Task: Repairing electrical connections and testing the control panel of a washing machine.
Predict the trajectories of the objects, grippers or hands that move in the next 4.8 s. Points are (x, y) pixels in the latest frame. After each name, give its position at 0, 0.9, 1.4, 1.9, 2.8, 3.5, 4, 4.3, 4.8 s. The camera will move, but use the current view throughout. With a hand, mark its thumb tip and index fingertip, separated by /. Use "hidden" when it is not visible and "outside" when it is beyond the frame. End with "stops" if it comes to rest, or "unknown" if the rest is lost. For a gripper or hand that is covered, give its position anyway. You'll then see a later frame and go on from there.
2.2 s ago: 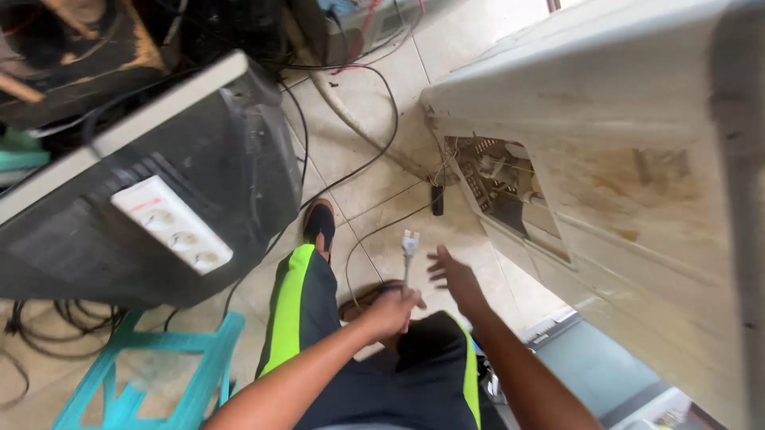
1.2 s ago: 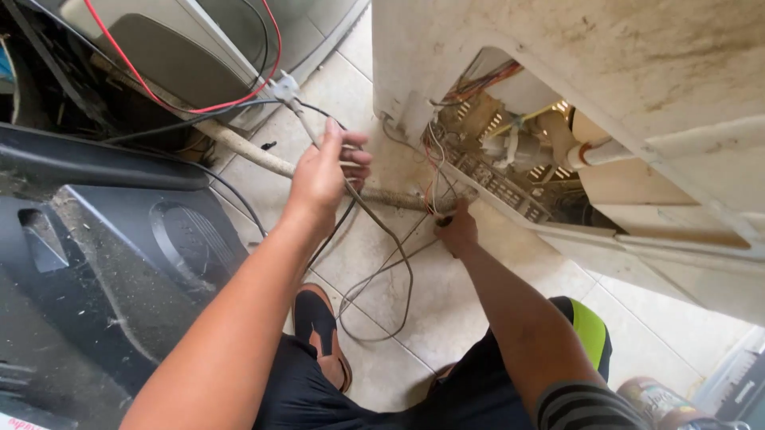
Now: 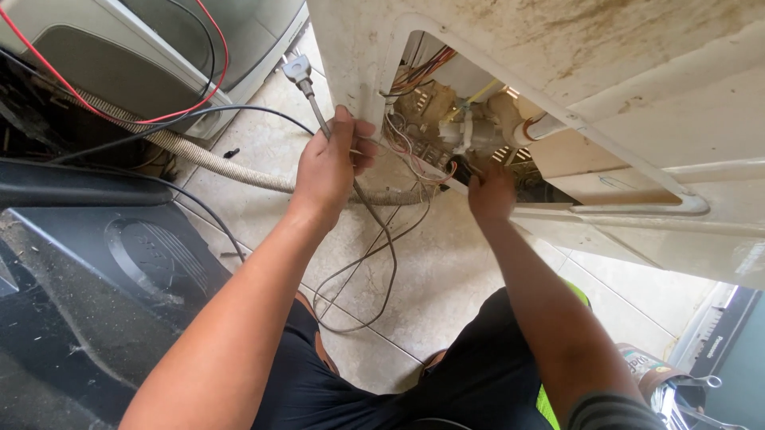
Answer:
grey power plug with cord: (298, 70) (297, 68) (281, 68) (270, 78) (253, 107) (346, 133) (331, 208) (361, 179) (357, 222)
left hand: (342, 110)/(372, 133) (340, 114)/(370, 137) (330, 113)/(361, 136) (316, 127)/(349, 150) (303, 160)/(336, 178) (373, 209)/(362, 200) (321, 289)/(299, 257) outside outside
right hand: (468, 176)/(474, 180) (433, 142)/(429, 135) (425, 166)/(426, 175) (398, 142)/(398, 143) (396, 87)/(416, 74) (386, 177)/(337, 195) (338, 229)/(336, 222) (358, 206)/(365, 194) (365, 238)/(370, 232)

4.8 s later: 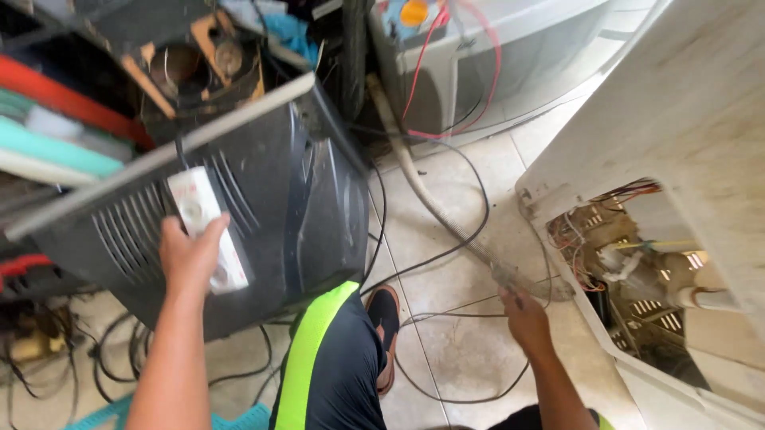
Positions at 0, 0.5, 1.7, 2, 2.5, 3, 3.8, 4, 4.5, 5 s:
grey power plug with cord: (502, 276) (570, 345) hidden hidden hidden hidden hidden hidden hidden hidden
white three-socket power strip: (208, 229) (23, 68) hidden hidden hidden hidden hidden hidden hidden hidden
left hand: (223, 219)/(192, 225) outside unknown
right hand: (504, 291)/(505, 290) (586, 383)/(580, 366) unknown

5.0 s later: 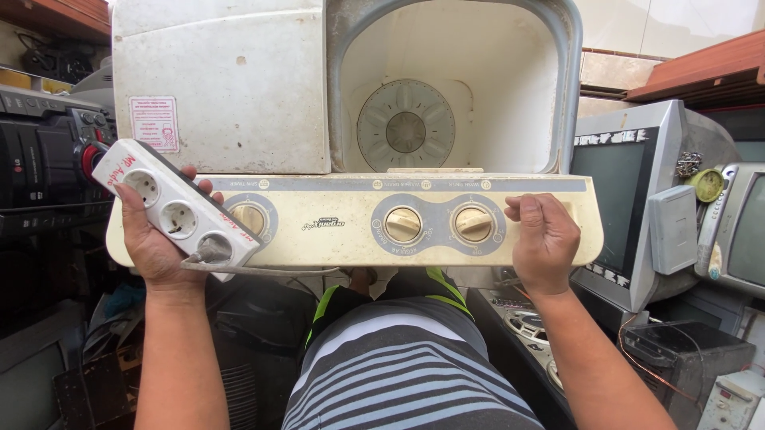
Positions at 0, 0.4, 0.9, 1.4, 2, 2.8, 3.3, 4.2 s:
right hand: (529, 199)/(509, 202) (518, 199)/(502, 203) (515, 201)/(501, 204) (460, 213)/(462, 217) (390, 210)/(417, 242) (424, 205)/(424, 215) (396, 242)/(395, 210) (404, 233)/(400, 216)

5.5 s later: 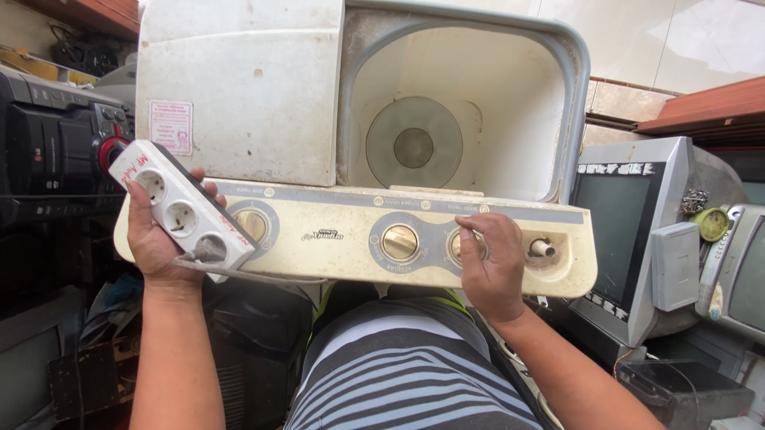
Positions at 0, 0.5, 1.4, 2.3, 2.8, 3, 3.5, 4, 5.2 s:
right hand: (467, 230)/(458, 219) (390, 242)/(416, 239) (389, 229)/(410, 247) (400, 253)/(390, 225) (402, 253)/(392, 221) (404, 255)/(402, 224) (403, 252)/(408, 227) (405, 256)/(410, 237) (402, 282)/(405, 248)

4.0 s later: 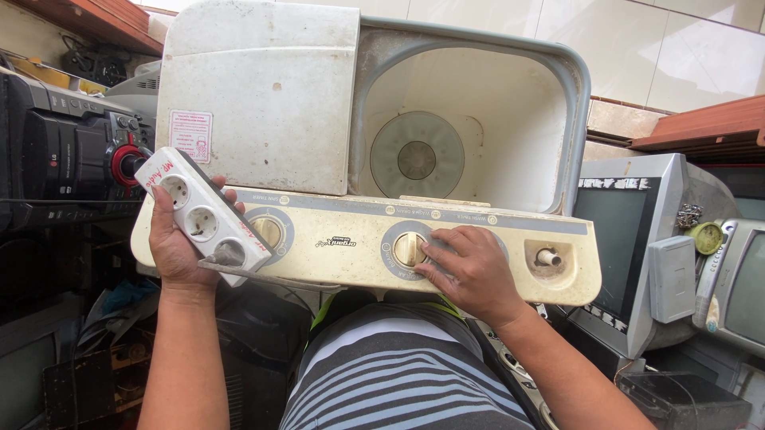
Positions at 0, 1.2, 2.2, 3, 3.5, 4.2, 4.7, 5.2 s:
right hand: (419, 265)/(424, 247) (415, 290)/(419, 257) (415, 290)/(419, 258) (408, 292)/(421, 259) (412, 254)/(409, 241) (425, 251)/(416, 233) (443, 241)/(430, 228) (440, 241)/(427, 230)

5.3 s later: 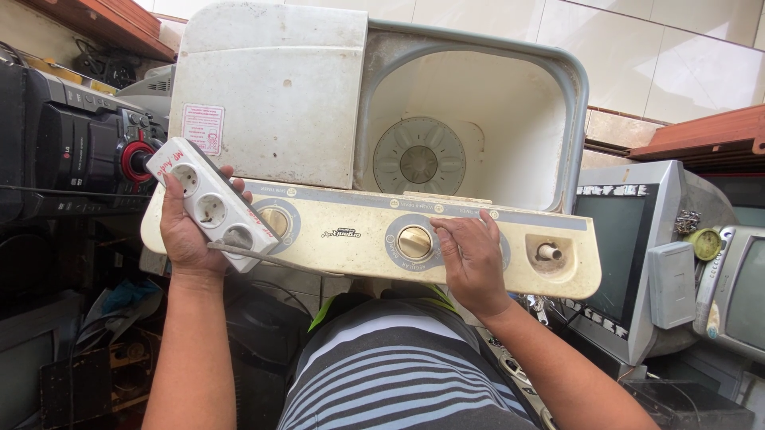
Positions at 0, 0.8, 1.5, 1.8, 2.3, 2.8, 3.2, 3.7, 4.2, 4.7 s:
right hand: (441, 230)/(429, 221) (433, 233)/(425, 228) (397, 241)/(425, 234) (399, 241)/(426, 233) (397, 242)/(425, 239) stops

